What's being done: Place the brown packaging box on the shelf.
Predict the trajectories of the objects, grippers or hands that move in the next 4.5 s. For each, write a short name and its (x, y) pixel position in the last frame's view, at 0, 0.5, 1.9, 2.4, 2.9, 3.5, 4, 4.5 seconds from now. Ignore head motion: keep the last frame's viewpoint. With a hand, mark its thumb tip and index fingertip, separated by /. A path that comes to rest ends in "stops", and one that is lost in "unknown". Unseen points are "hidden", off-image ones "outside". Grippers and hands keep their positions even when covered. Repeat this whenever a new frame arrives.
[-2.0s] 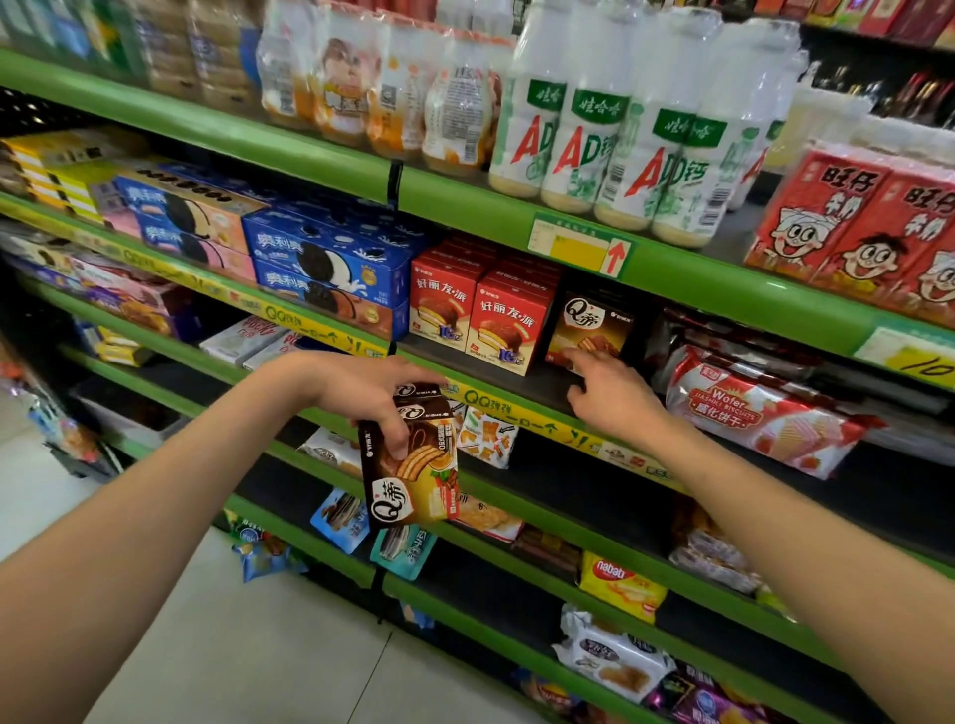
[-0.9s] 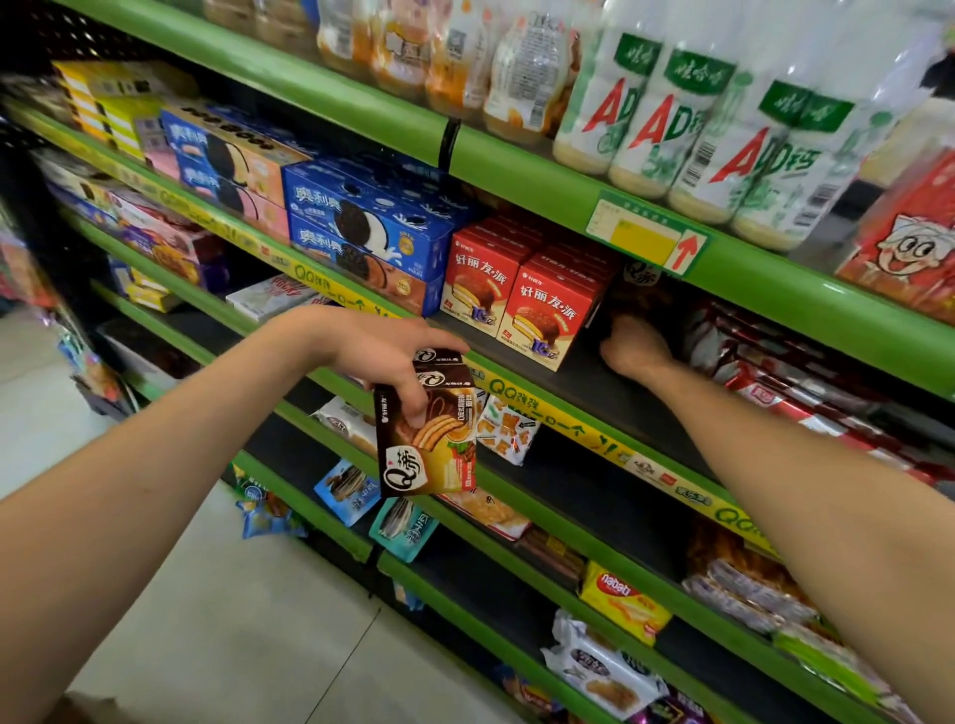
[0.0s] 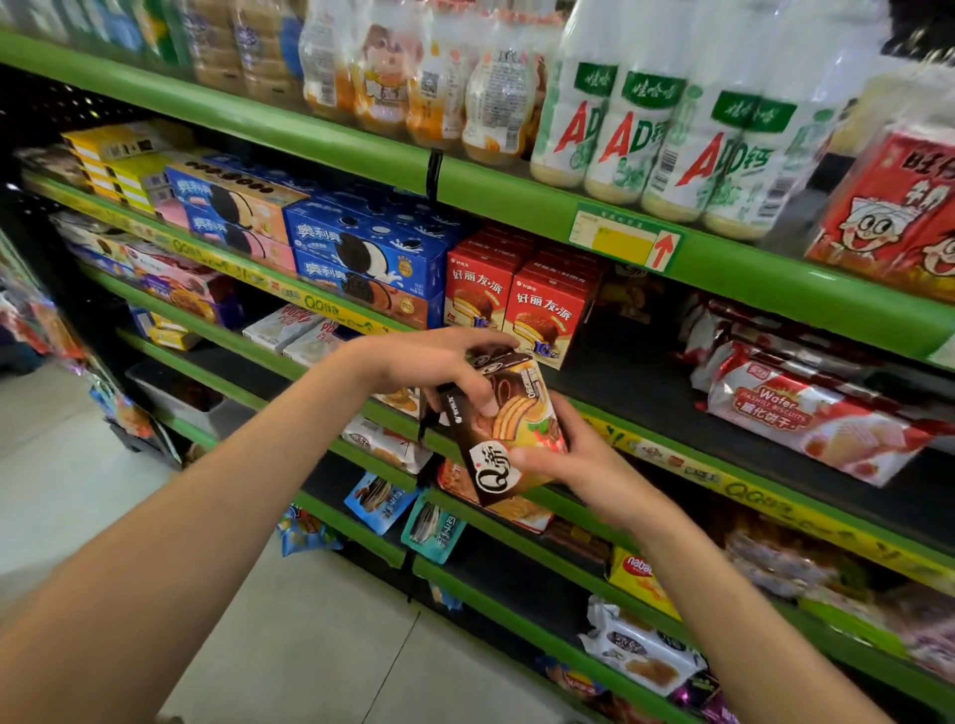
brown Q snack cake box: (504, 427) (567, 399) (610, 422) (622, 423) (621, 421) (629, 415) stops
brown Q snack cake box: (451, 412) (490, 397) (505, 416) (519, 412) (519, 410) (527, 401) (527, 396) (530, 394)
left hand: (494, 409)/(522, 345) (475, 343)/(496, 354) (473, 367)/(480, 344) (478, 351)/(497, 340) (480, 349)/(505, 341) (495, 337)/(515, 331) (498, 333)/(521, 332) (501, 333)/(523, 329)
right hand: (502, 457)/(518, 388) (590, 410)/(551, 394) (623, 427)/(640, 388) (609, 466)/(657, 394) (605, 472)/(656, 389) (604, 476)/(668, 388) (601, 471)/(670, 387) (602, 468)/(672, 385)

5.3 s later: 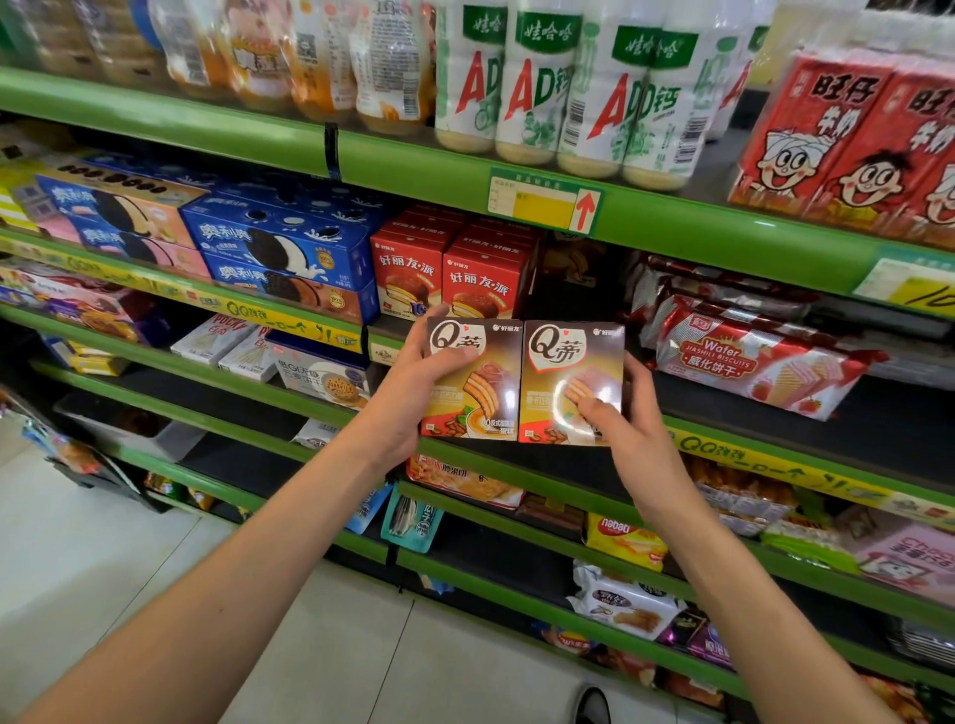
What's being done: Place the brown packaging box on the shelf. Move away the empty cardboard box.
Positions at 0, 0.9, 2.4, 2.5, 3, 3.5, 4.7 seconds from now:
brown Q snack cake box: (571, 384) (574, 278) hidden hidden hidden hidden hidden
brown Q snack cake box: (472, 379) (525, 366) (572, 286) (571, 285) (565, 283) (564, 286) hidden
left hand: (477, 352)/(459, 312) (531, 344)/(503, 282) (565, 331)/(568, 299) (560, 330)/(564, 303) (563, 329)/(555, 298) (564, 336)/(565, 301) outside
right hand: (578, 398)/(603, 345) (593, 307)/(595, 291) (569, 307)/(595, 288) (567, 305)/(594, 286) (567, 303)/(588, 281) (583, 307)/(611, 279) outside

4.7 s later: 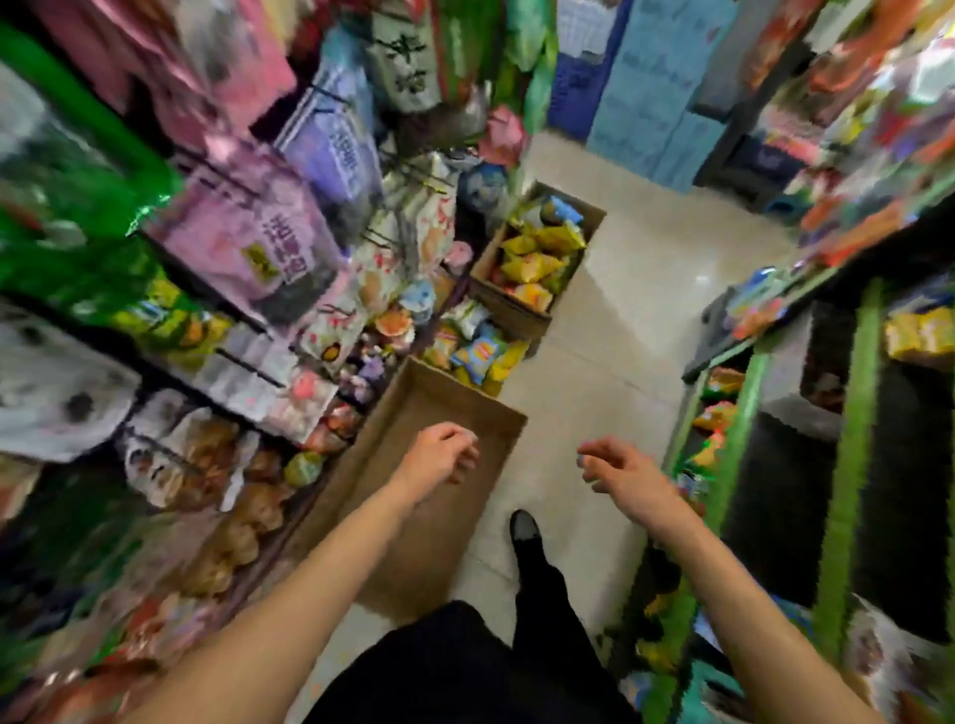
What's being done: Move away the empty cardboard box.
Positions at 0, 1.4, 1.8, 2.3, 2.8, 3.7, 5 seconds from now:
empty open cardboard box: (410, 485) (407, 475) (409, 479) (425, 507) (356, 702) outside hidden
left hand: (468, 439)/(474, 445) (361, 598)/(360, 604) (353, 594)/(362, 611) (348, 660)/(365, 676) outside outside unknown
right hand: (587, 467)/(578, 460) (477, 398)/(479, 395) (465, 397)/(484, 394) (485, 396)/(506, 395) (381, 458)/(407, 448) outside unknown

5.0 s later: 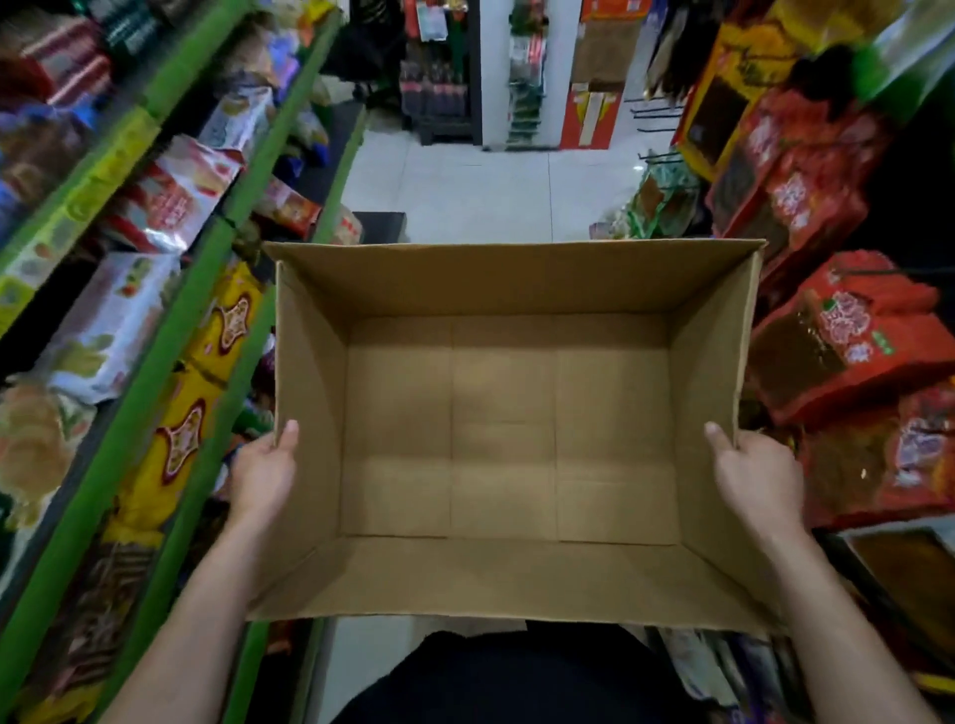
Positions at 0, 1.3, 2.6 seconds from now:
empty open cardboard box: (509, 430) (498, 89) (445, 22)
left hand: (292, 421)/(286, 437) (386, 77)/(386, 100) (370, 18)/(371, 36)
right hand: (712, 422)/(717, 465) (602, 81)/(606, 104) (510, 21)/(511, 23)

